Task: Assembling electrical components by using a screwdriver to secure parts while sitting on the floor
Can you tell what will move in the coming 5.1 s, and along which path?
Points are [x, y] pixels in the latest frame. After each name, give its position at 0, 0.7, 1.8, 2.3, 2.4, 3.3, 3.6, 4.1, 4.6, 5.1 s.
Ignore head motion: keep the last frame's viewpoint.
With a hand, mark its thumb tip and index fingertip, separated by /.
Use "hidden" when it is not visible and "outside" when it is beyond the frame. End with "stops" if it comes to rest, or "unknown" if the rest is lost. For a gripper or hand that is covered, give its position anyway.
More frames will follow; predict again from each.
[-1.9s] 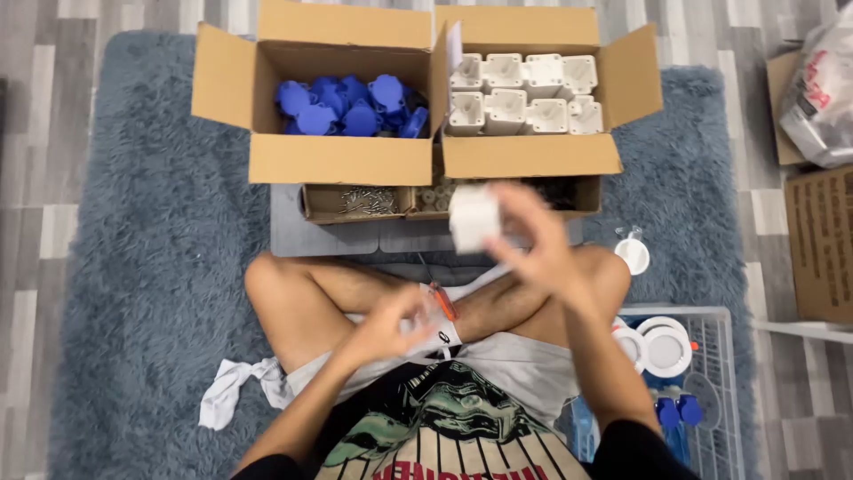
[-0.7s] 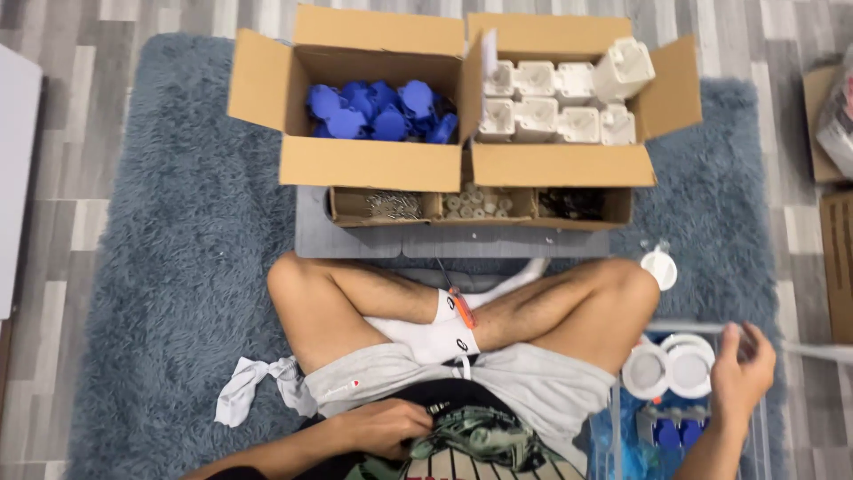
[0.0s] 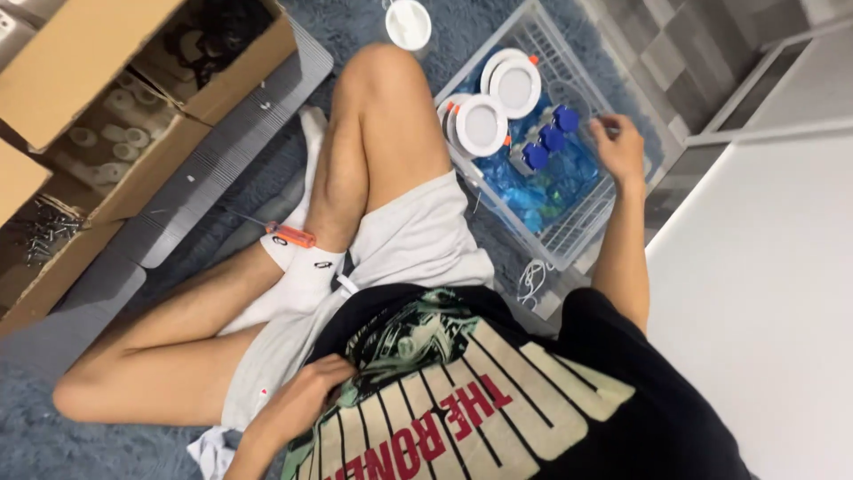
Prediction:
white socket with blue cap: [529, 157] [636, 373] [337, 262] [331, 225] [341, 227] [339, 226] [340, 232] [343, 239] [337, 241] [336, 245]
left hand: [337, 395]/[353, 382] [419, 389]/[429, 384] [363, 259]/[349, 231] [363, 231]/[349, 207] [364, 234]/[351, 212] [369, 213]/[368, 205] [376, 209]/[363, 210] [366, 222]/[375, 206] [382, 213]/[356, 220] [362, 223]/[362, 212]
right hand: [594, 122]/[603, 119] [631, 363]/[655, 348] [389, 250]/[386, 216] [410, 221]/[409, 204] [420, 221]/[419, 210] [427, 208]/[427, 196] [387, 232]/[390, 196] [376, 237]/[382, 201] stops

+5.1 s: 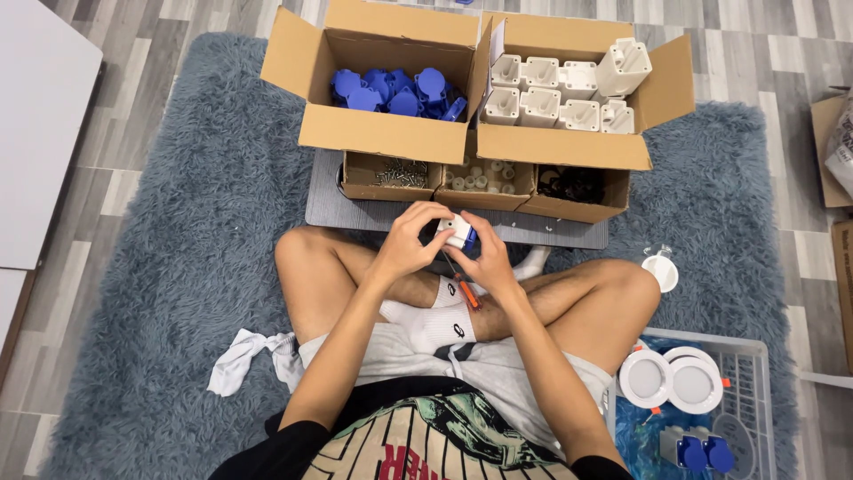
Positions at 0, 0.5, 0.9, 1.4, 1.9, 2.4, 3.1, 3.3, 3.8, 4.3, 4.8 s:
orange-handled screwdriver: [461, 281] [461, 281] [461, 281] [461, 281] [461, 281] [458, 280] [534, 265] [538, 267] [531, 266] stops
left hand: [449, 230]/[453, 219] [450, 231]/[468, 225] [461, 228]/[462, 224] [486, 196]/[482, 195] [460, 246]/[466, 230] [458, 242]/[459, 225] [459, 241]/[459, 223] [462, 241]/[462, 224] [462, 239]/[460, 223] [460, 240]/[459, 224] [453, 243]/[457, 222]
right hand: [444, 248]/[462, 216] [445, 247]/[463, 217] [444, 247]/[461, 215] [440, 248]/[460, 219] [459, 256]/[472, 220] [458, 306]/[456, 291] [594, 281]/[584, 272] [590, 280]/[579, 271] [573, 269]/[559, 268] [570, 274]/[563, 254] [550, 283]/[559, 269]

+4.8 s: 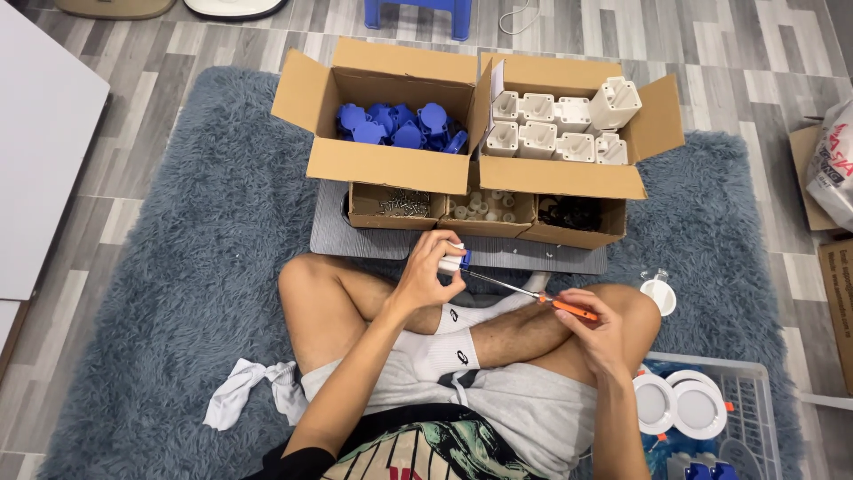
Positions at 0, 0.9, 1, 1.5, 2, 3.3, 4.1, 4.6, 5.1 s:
right hand: [555, 313]/[563, 299] [571, 298]/[570, 288] [569, 302]/[574, 287] [570, 299]/[570, 287] [575, 293]/[569, 287] [570, 301]/[572, 289] [569, 301]/[573, 288] [569, 302]/[574, 287] [568, 298]/[574, 279]

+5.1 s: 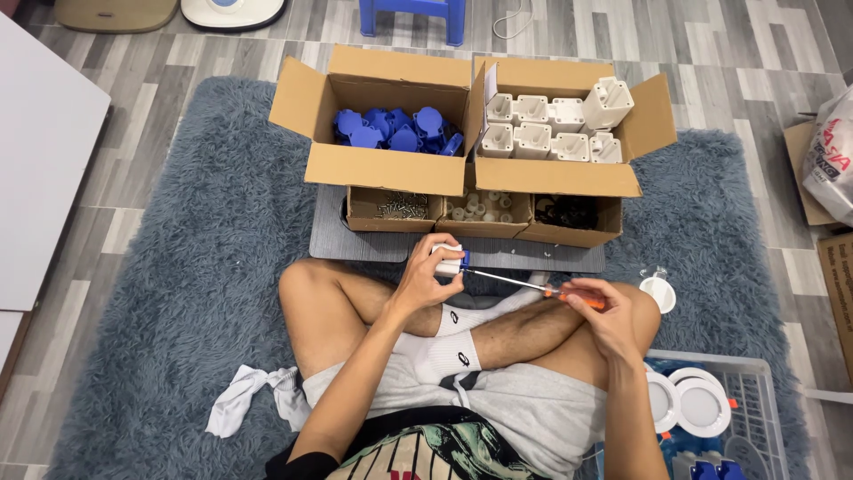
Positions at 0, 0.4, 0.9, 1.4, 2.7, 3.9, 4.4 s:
right hand: [567, 297]/[573, 278] [571, 290]/[572, 279] [574, 293]/[568, 285] [577, 299]/[572, 292] [589, 289]/[579, 280] [553, 304]/[558, 291] [562, 291]/[559, 282]

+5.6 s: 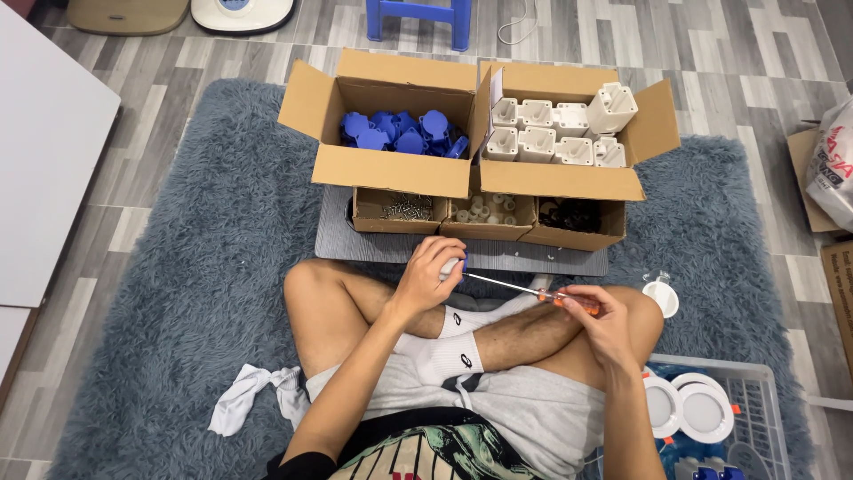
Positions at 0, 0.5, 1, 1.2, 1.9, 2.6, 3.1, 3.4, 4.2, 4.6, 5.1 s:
left hand: [463, 262]/[464, 258] [463, 261]/[465, 257] [464, 261]/[465, 257] [463, 261]/[465, 258] [462, 260]/[464, 257] [460, 275]/[465, 257] [460, 276]/[466, 256] [464, 275]/[466, 256] [468, 261]/[464, 256] [425, 216]/[408, 219] [461, 276]/[463, 242]
right hand: [562, 301]/[567, 287] [565, 298]/[565, 290] [569, 294]/[564, 288] [562, 304]/[567, 289] [569, 293]/[556, 292] [568, 298]/[564, 289] [569, 297]/[563, 290] [569, 304]/[569, 296] [581, 304]/[578, 297] [584, 307]/[580, 299] [582, 302]/[579, 287]

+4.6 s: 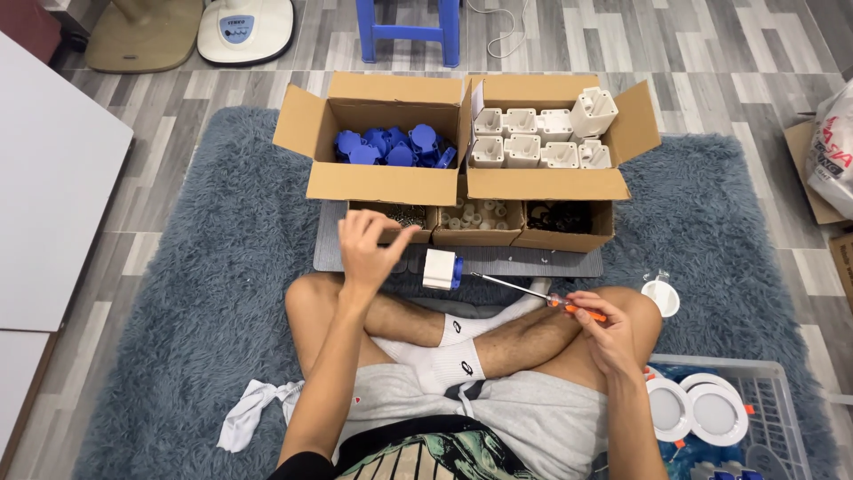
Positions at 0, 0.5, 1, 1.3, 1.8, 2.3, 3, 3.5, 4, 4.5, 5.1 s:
orange-handled screwdriver: [542, 296] [536, 287] [535, 290] [530, 292] [527, 291] [524, 295] [525, 292] [535, 293] [538, 292] [537, 287] [534, 295]
left hand: [414, 227]/[398, 230] [454, 284]/[454, 250] [453, 285]/[456, 268] [455, 279]/[454, 272] [455, 278]/[456, 270] [451, 278]/[458, 271] [450, 281]/[457, 272] [459, 277]/[457, 267] [428, 238]/[430, 239] [453, 284]/[448, 247] [455, 289]/[458, 271]
right hand: [580, 309]/[576, 301] [578, 304]/[574, 289] [583, 299]/[574, 289] [576, 299]/[568, 289] [568, 291]/[555, 291] [563, 291]/[544, 293] [559, 289]/[551, 287] [575, 296]/[566, 291] [583, 296]/[573, 289] [573, 303]/[571, 287] [583, 297]/[571, 289]

